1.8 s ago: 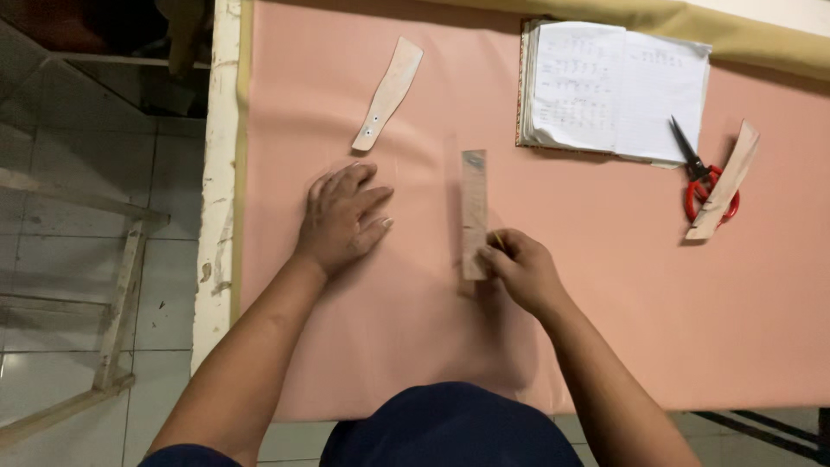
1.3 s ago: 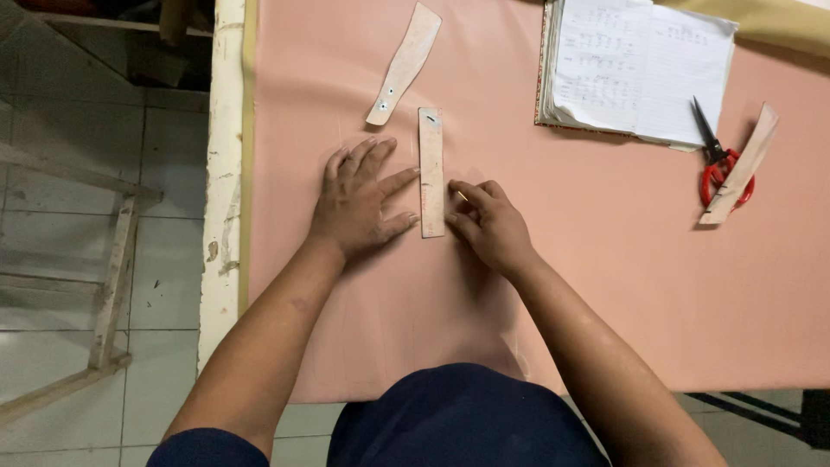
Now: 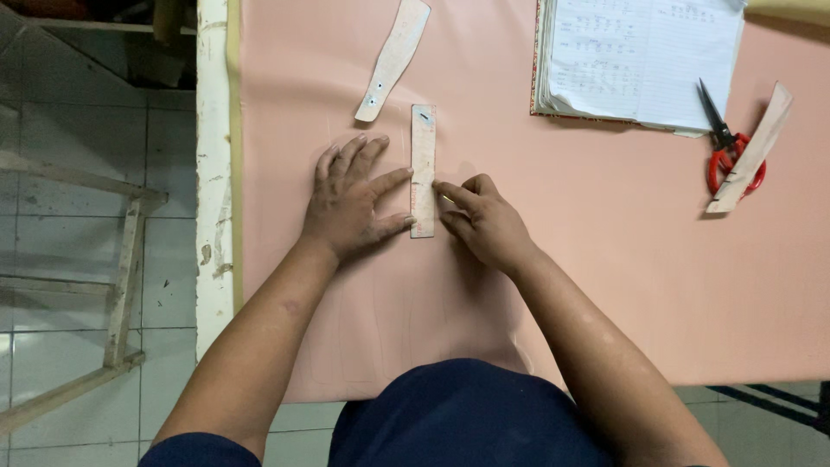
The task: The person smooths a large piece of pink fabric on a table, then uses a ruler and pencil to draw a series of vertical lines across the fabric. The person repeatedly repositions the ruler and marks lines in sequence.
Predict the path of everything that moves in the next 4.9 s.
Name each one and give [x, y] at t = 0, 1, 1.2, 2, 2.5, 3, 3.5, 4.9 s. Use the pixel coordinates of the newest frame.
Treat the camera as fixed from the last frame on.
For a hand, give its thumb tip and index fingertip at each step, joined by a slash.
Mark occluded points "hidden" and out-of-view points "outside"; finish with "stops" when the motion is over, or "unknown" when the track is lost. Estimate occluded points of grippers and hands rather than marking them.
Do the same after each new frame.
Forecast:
straight cardboard ruler strip: [423, 171] [424, 170] [424, 168] [425, 163] [425, 172] [424, 173] [426, 175] [454, 174]
thin marking pencil: [449, 200] [449, 191] [445, 140] [419, 94] [444, 101] [449, 234] [429, 241] hidden
left hand: [412, 225]/[410, 172] [412, 216]/[416, 187] [422, 216]/[421, 196] [425, 204]/[429, 192] [422, 221]/[426, 157] [420, 223]/[426, 171] [420, 193]/[428, 173] [440, 222]/[442, 162]
right hand: [448, 219]/[437, 183] [442, 206]/[442, 179] [442, 144]/[444, 137] [415, 96]/[420, 95] [444, 95]/[450, 93] [453, 240]/[453, 234] [433, 248]/[429, 242] [465, 232]/[467, 196]

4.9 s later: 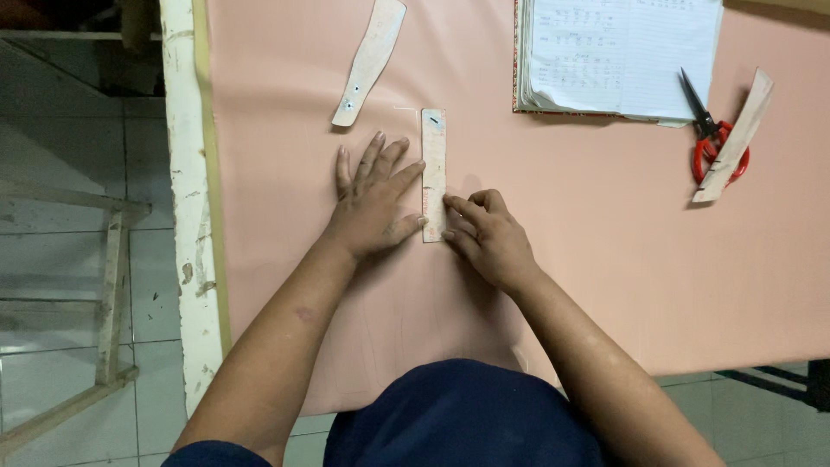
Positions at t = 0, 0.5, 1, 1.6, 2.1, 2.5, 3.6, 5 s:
straight cardboard ruler strip: [434, 175] [433, 176] [431, 177] [430, 177] [428, 176] [430, 177] [449, 178] [452, 176]
thin marking pencil: hidden hidden hidden [443, 107] [448, 102] [454, 193] [484, 226] [510, 194]
left hand: [423, 225]/[422, 164] [422, 227]/[424, 176] [423, 228]/[422, 179] [429, 233]/[428, 180] [428, 231]/[429, 180] [429, 231]/[429, 180] [437, 230]/[440, 175] [443, 236]/[446, 184]
right hand: [448, 234]/[449, 197] [447, 234]/[446, 197] [447, 235]/[445, 198] [454, 101]/[449, 100] [451, 98]/[456, 97] [458, 196]/[459, 189] [482, 235]/[478, 209] [509, 165]/[502, 163]

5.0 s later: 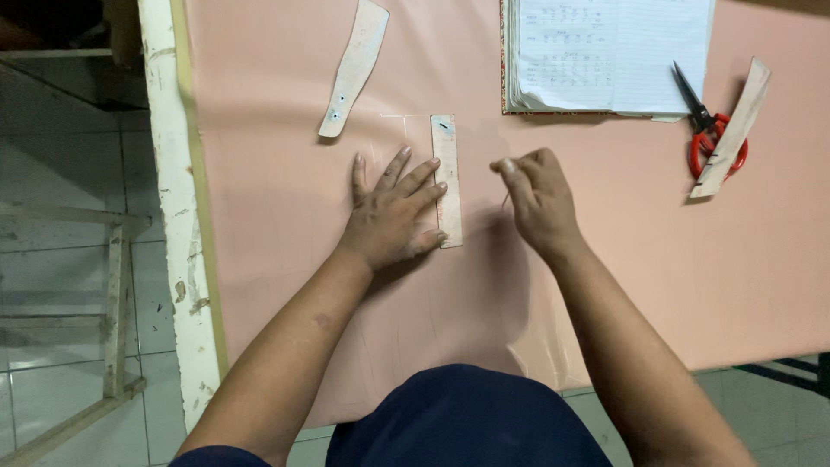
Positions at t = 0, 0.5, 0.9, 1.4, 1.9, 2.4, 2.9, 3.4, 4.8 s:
straight cardboard ruler strip: [447, 180] [447, 181] [447, 181] [447, 182] [447, 181] [451, 182] [471, 182] stops
thin marking pencil: [506, 197] [457, 110] [465, 107] [474, 221] [478, 250] [510, 233] [498, 237] hidden [480, 107]
left hand: [440, 241]/[442, 189] [440, 241]/[442, 190] [440, 240]/[443, 191] [441, 241]/[441, 191] [440, 241]/[440, 190] [446, 244]/[447, 187] [453, 209]/[464, 180] [459, 224]/[464, 180] [464, 239]/[464, 183]
right hand: [504, 168]/[497, 166] [463, 104]/[456, 106] [465, 99]/[469, 99] [480, 224]/[482, 218] [482, 254]/[481, 249] [506, 234]/[500, 232] [489, 245]/[490, 215] [487, 246]/[487, 215] [482, 98]/[473, 103]

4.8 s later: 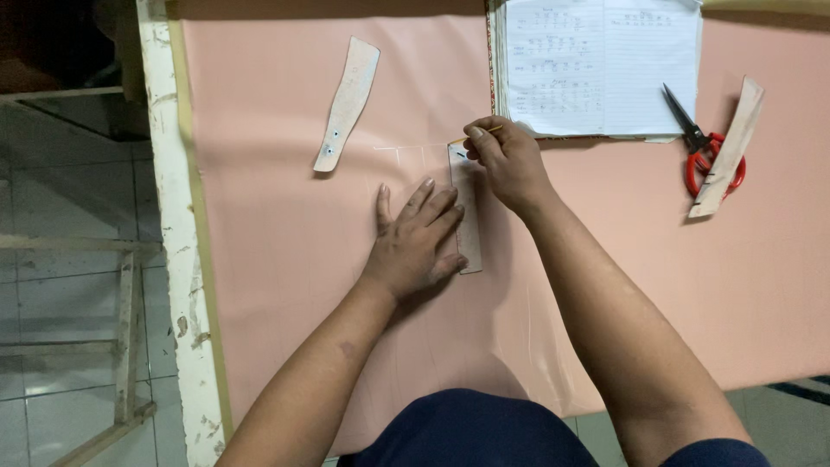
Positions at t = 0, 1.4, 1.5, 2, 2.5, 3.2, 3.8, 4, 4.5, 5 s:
straight cardboard ruler strip: [467, 209] [466, 209] [465, 209] [464, 210] [460, 210] [465, 212] [485, 218] [478, 250] [547, 227] [486, 200]
thin marking pencil: [472, 136] [496, 272] [495, 273] [475, 279] hidden hidden hidden hidden hidden [515, 219]
open notebook: [595, 67] [595, 67] [595, 67] [595, 67] [595, 67] outside stops
left hand: [462, 266]/[460, 210] [461, 265]/[457, 210] [460, 264]/[457, 210] [460, 262]/[455, 207] [464, 255]/[450, 204] [482, 266]/[459, 205] [446, 283]/[465, 247] [438, 298]/[440, 265] [441, 302]/[437, 261] [461, 254]/[454, 227]
right hand: [474, 128]/[466, 132] [502, 277]/[501, 272] [501, 277]/[500, 272] [478, 287]/[474, 278] [574, 168]/[604, 141] [572, 67]/[600, 41] [473, 234]/[463, 205] [505, 255]/[502, 228] [554, 260]/[563, 261] [502, 232]/[509, 222]

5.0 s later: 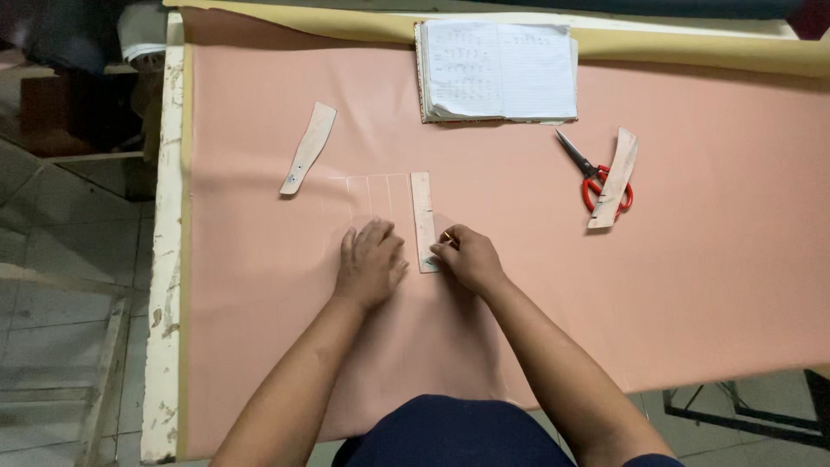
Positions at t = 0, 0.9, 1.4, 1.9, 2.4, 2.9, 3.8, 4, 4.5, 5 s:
thin marking pencil: [449, 237] hidden hidden [438, 174] [426, 169] [440, 230] [468, 252] hidden hidden hidden
left hand: [403, 266]/[399, 245] [415, 263]/[418, 229] [419, 269]/[418, 229] [421, 268]/[421, 232] [420, 269]/[424, 237] [420, 269]/[424, 238] [419, 272]/[418, 230] [440, 271]/[437, 226] [426, 252]/[435, 224] [438, 267]/[436, 226]
right hand: [437, 247]/[446, 242] [438, 261]/[435, 235] [438, 265]/[435, 234] [440, 163]/[440, 167] [426, 162]/[429, 163] [441, 230]/[441, 227] [466, 250]/[464, 250] [459, 264]/[461, 238] [456, 271]/[456, 241] [455, 270]/[454, 241]

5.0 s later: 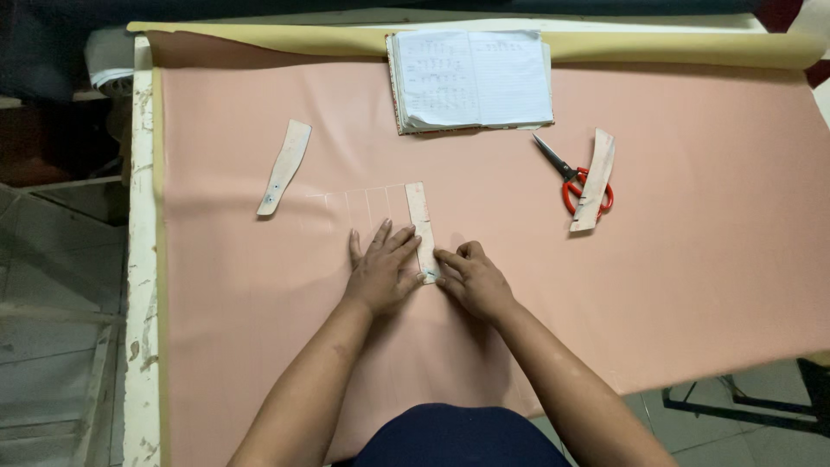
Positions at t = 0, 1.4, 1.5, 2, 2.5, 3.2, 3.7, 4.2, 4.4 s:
straight cardboard ruler strip: [421, 233] [424, 235] [424, 234] [423, 234] [422, 234] [443, 229] stops
thin marking pencil: hidden [429, 180] [427, 182] [450, 277] [444, 275] hidden hidden hidden [462, 239]
left hand: [423, 279]/[419, 237] [423, 281]/[418, 240] [422, 281]/[418, 240] [423, 282]/[418, 242] [422, 281]/[417, 239] [430, 256]/[439, 238] [441, 282]/[436, 236] [444, 282]/[436, 237] [440, 281]/[442, 247]
right hand: [440, 281]/[438, 251] [429, 171]/[432, 172] [428, 180]/[430, 179] [456, 280]/[454, 277] [449, 272]/[448, 271] [461, 280]/[455, 234] [462, 280]/[454, 235] [463, 281]/[453, 238] [457, 244]/[455, 230]

